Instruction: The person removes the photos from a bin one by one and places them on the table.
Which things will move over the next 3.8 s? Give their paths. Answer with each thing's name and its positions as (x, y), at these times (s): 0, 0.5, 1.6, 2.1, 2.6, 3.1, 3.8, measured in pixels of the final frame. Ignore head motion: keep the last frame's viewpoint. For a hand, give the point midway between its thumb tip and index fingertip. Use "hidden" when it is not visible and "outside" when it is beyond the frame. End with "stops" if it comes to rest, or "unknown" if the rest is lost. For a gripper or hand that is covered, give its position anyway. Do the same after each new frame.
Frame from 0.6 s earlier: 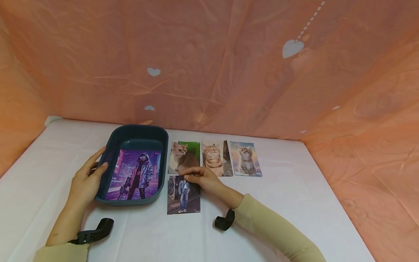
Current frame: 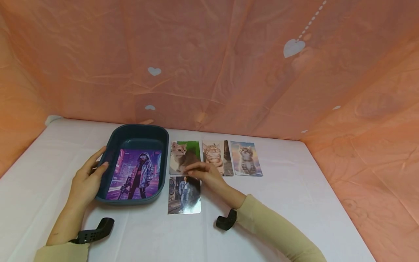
right hand: (185, 171) (180, 159) (144, 132) (134, 141) (131, 145) (130, 150) (131, 146)

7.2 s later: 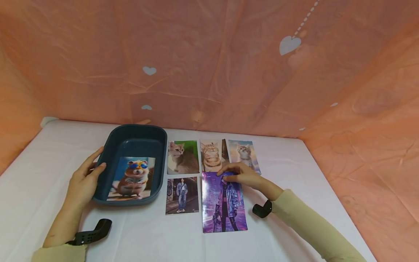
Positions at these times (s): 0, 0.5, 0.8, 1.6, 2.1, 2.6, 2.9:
right hand: (217, 178) (218, 179) (217, 179) (217, 168) (203, 158) (179, 154) unknown

